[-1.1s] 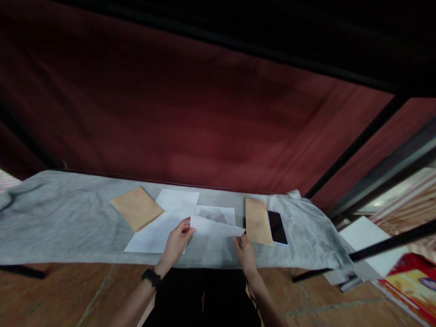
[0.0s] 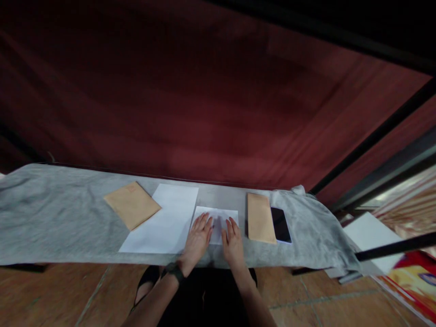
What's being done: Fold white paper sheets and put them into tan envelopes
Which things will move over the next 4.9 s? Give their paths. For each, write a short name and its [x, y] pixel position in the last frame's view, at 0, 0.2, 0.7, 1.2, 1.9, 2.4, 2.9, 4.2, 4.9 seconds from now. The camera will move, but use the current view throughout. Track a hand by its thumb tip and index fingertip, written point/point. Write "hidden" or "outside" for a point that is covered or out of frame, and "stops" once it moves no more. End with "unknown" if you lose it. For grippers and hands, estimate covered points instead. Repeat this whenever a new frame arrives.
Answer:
left hand: [208, 230]/[212, 219] [215, 228]/[218, 215] [209, 223]/[207, 210] [208, 221]/[202, 210] [208, 222]/[205, 210] [199, 227]/[193, 215] [221, 242]/[216, 227] [218, 237]/[214, 223] [213, 222]/[208, 210]
right hand: [225, 231]/[225, 219] [215, 221]/[213, 212] [218, 221]/[223, 211] [225, 221]/[235, 212] [215, 226]/[220, 215] [225, 229]/[232, 217] [226, 230]/[232, 218] [227, 251]/[233, 235] [227, 249]/[233, 234]

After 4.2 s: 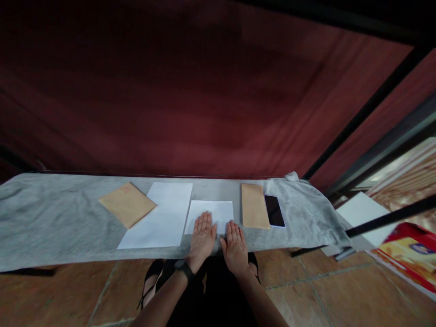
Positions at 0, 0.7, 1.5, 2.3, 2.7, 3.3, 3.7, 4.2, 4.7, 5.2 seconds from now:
left hand: [213, 227]/[209, 215] [208, 214]/[203, 204] [206, 215]/[201, 204] [192, 222]/[193, 219] unknown
right hand: [222, 239]/[227, 224] [222, 237]/[228, 224] [221, 211]/[229, 202] [202, 238]/[207, 223] [203, 237]/[207, 221] [228, 221]/[220, 216] [226, 236]/[219, 238] [213, 218]/[210, 210] [217, 213]/[221, 202] [219, 213]/[224, 203]

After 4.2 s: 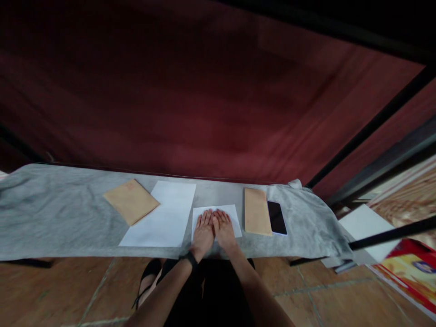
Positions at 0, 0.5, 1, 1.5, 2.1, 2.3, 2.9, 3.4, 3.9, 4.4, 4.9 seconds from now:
left hand: [210, 227]/[214, 214] [210, 223]/[206, 211] [203, 242]/[212, 234] [196, 245]/[207, 241] [212, 240]/[207, 224] [207, 238]/[203, 224] [214, 222]/[211, 209] [210, 222]/[211, 210] [207, 241]/[212, 227] [206, 258]/[211, 239] [200, 268]/[204, 243]
right hand: [215, 220]/[213, 213] [219, 216]/[224, 205] [221, 216]/[227, 206] [217, 232]/[220, 220] [221, 239]/[224, 225] [225, 242]/[231, 227] [226, 241]/[231, 227] [217, 217]/[219, 207] [222, 231]/[228, 218] [221, 249]/[225, 233] [226, 258]/[228, 239]

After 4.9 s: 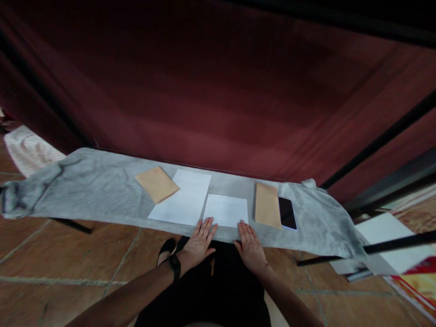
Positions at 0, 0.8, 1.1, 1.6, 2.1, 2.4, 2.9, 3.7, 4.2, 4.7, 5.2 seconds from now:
white paper sheet: [225, 211] [226, 210] [226, 211] [226, 210] [226, 211] [226, 213] [244, 196] [227, 217] [222, 220] [226, 217] [227, 218]
left hand: [212, 247]/[217, 226] [231, 239]/[228, 218] [230, 237]/[230, 216] [224, 212]/[225, 202] [226, 199]/[228, 196] [227, 202]/[228, 201] [228, 193]/[226, 194] [210, 218]/[219, 214] [203, 232]/[221, 223] [204, 227]/[219, 219] [206, 224]/[215, 219]
right hand: [237, 241]/[239, 225] [238, 243]/[241, 226] [240, 240]/[240, 226] [229, 223]/[231, 211] [234, 227]/[234, 215] [241, 231]/[240, 217] [254, 216]/[259, 206] [245, 234]/[238, 228] [240, 243]/[232, 239] [230, 217]/[227, 209] [247, 228]/[237, 218]

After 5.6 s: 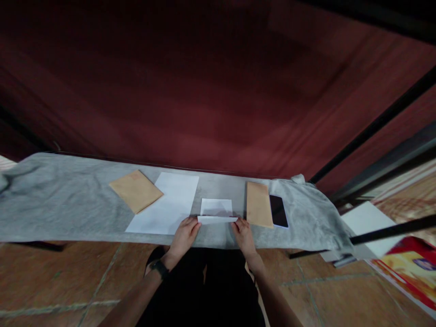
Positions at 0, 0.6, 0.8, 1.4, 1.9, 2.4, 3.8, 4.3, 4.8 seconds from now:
left hand: [200, 224]/[201, 227] [201, 215]/[202, 213] [201, 215]/[200, 210] [216, 221]/[218, 211] [214, 221]/[214, 208] [219, 216]/[218, 206] [219, 214]/[219, 203] [206, 214]/[205, 203] [215, 206]/[215, 203]
right hand: [234, 224]/[230, 222] [232, 220]/[233, 211] [231, 219]/[233, 211] [230, 220]/[229, 213] [220, 217]/[224, 206] [226, 218]/[230, 206] [224, 234]/[226, 220] [225, 234]/[226, 220] [222, 223]/[224, 212]

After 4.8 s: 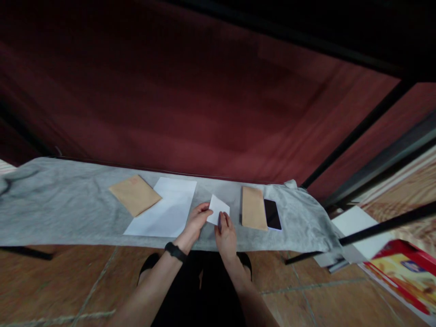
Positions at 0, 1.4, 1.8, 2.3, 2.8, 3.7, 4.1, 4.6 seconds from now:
left hand: [213, 208]/[212, 206] [220, 250]/[219, 229] [220, 253]/[219, 231] [216, 242]/[216, 225] [217, 236]/[212, 219] [214, 219]/[207, 206] [211, 220]/[203, 208] [208, 222]/[204, 209]
right hand: [218, 225]/[220, 214] [222, 233]/[220, 222] [206, 222]/[202, 217] [212, 219]/[212, 210] [220, 226]/[226, 213] [222, 226]/[228, 214] [222, 227]/[231, 216] [213, 222]/[216, 212]

